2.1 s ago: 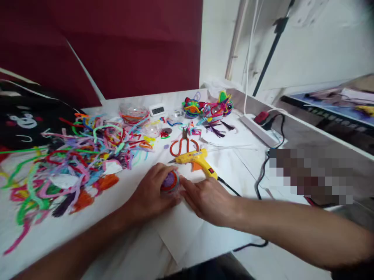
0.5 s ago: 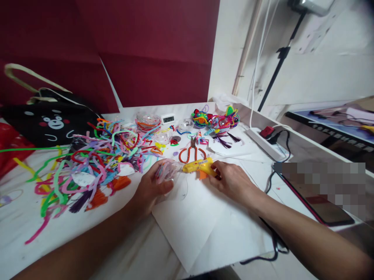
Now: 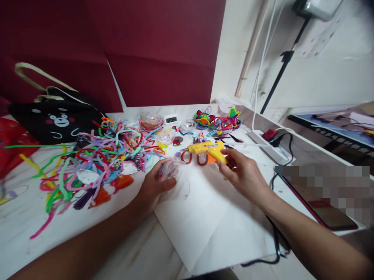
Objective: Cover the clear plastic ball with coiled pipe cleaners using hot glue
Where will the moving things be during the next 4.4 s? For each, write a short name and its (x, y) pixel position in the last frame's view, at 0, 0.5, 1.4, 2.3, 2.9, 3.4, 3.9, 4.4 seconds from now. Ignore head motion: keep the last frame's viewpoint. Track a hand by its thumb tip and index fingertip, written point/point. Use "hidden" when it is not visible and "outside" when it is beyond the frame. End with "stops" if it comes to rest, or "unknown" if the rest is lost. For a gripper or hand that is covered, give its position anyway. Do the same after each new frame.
yellow hot glue gun: (209, 149) (209, 134) (215, 164) (212, 165) (212, 169) (213, 166) (213, 165) (213, 169)
left hand: (179, 178)/(172, 162) (180, 178)/(174, 161) (183, 181)/(177, 164) (187, 187)/(181, 167) stops
right hand: (218, 162)/(218, 155) (213, 148)/(219, 148) (212, 178)/(210, 172) (210, 178)/(212, 175) (211, 182)/(210, 179) (212, 178)/(214, 176) (212, 178)/(214, 175) (212, 182)/(213, 180)

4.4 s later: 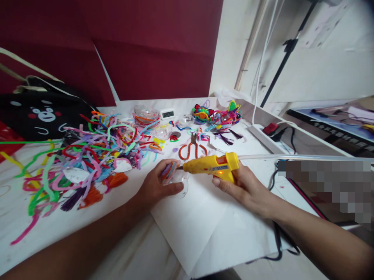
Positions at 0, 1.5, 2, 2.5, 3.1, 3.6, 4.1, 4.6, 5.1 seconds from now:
clear plastic ball with coiled pipe cleaners: (174, 176) (174, 176) (173, 175) (174, 177) (172, 175) (177, 183) (185, 194) stops
yellow hot glue gun: (213, 165) (213, 163) (213, 167) (213, 162) (217, 155) (211, 165) (207, 170) stops
left hand: (187, 184)/(178, 164) (187, 185)/(180, 165) (185, 184)/(177, 165) (186, 188)/(179, 167) (181, 180)/(173, 161) (188, 197)/(180, 168) (192, 206)/(191, 179) (193, 209)/(192, 181) (193, 207)/(192, 182)
right hand: (212, 179)/(213, 177) (212, 177)/(214, 175) (212, 181)/(214, 179) (212, 176)/(217, 175) (214, 171)/(218, 166) (206, 173)/(217, 174) (209, 195)/(197, 186) (206, 198)/(196, 191) (204, 201)/(196, 195)

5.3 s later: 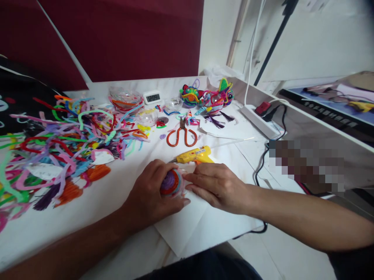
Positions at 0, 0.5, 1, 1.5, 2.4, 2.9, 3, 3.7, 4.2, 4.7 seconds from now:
left hand: (182, 193)/(179, 169) (182, 192)/(179, 169) (183, 191)/(180, 169) (184, 192)/(180, 169) (179, 194)/(177, 172) (181, 197)/(185, 169) (182, 197)/(184, 171) (182, 194)/(189, 172) stops
right hand: (189, 190)/(181, 184) (188, 189)/(184, 188) (188, 187)/(189, 190) (187, 185)/(189, 189) (193, 179)/(188, 183) stops

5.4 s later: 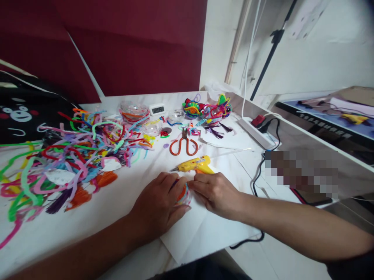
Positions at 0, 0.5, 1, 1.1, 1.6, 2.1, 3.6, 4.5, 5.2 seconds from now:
left hand: (188, 202)/(189, 182) (184, 201)/(188, 182) (184, 200)/(189, 181) (184, 201)/(189, 182) (185, 201)/(190, 182) (183, 202)/(189, 182) (183, 205)/(188, 183) (180, 200)/(185, 183) (174, 205)/(186, 183)
right hand: (194, 189)/(188, 192) (192, 189)/(187, 191) (193, 190)/(188, 192) (194, 190)/(188, 193) (193, 188)/(187, 191) (193, 188)/(188, 192) (188, 188)/(184, 194) (187, 190)/(183, 193) (196, 176)/(192, 181)

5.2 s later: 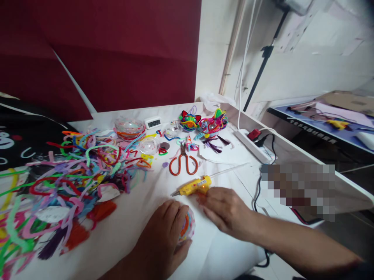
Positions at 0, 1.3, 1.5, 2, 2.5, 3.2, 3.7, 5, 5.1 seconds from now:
clear plastic ball with coiled pipe cleaners: (185, 223) (167, 201) (168, 198) (170, 201) (173, 204) (176, 207) (177, 208) (172, 204) (172, 204)
yellow hot glue gun: (196, 187) (205, 162) (205, 158) (214, 165) (212, 177) (210, 183) (211, 185) (216, 189) (215, 188)
left hand: (180, 233)/(190, 209) (172, 207)/(164, 186) (170, 205)/(164, 184) (175, 210)/(167, 185) (178, 213)/(169, 186) (180, 218)/(173, 189) (180, 219)/(175, 191) (180, 215)/(171, 188) (181, 215)/(171, 189)
right hand: (202, 208)/(197, 209) (210, 186)/(217, 168) (209, 184)/(211, 174) (209, 182)/(215, 170) (210, 194)/(217, 183) (207, 199)/(213, 186) (211, 198)/(211, 191) (217, 202)/(216, 195) (217, 201)/(215, 195)

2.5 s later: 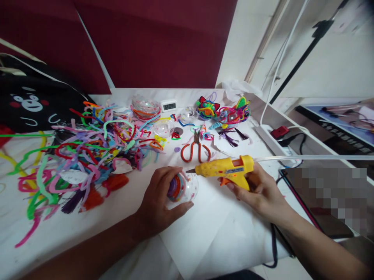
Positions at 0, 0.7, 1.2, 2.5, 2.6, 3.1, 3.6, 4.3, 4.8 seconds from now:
clear plastic ball with coiled pipe cleaners: (183, 187) (186, 191) (187, 192) (182, 188) (182, 188) (186, 193) (187, 194) (183, 190) (182, 188)
yellow hot glue gun: (226, 168) (224, 174) (225, 176) (229, 181) (229, 180) (228, 178) (228, 177) (230, 180) (229, 181)
left hand: (187, 198)/(181, 170) (188, 203)/(185, 174) (188, 203)/(187, 175) (189, 200)/(183, 172) (189, 200)/(183, 173) (191, 205)/(186, 175) (193, 207)/(188, 178) (189, 203)/(184, 174) (186, 199)/(182, 173)
right hand: (225, 185)/(234, 175) (221, 189)/(229, 177) (225, 190)/(226, 182) (230, 194)/(231, 187) (231, 193)/(231, 187) (230, 191)/(230, 184) (230, 191)/(231, 183) (231, 193)/(230, 185) (231, 193)/(232, 187)

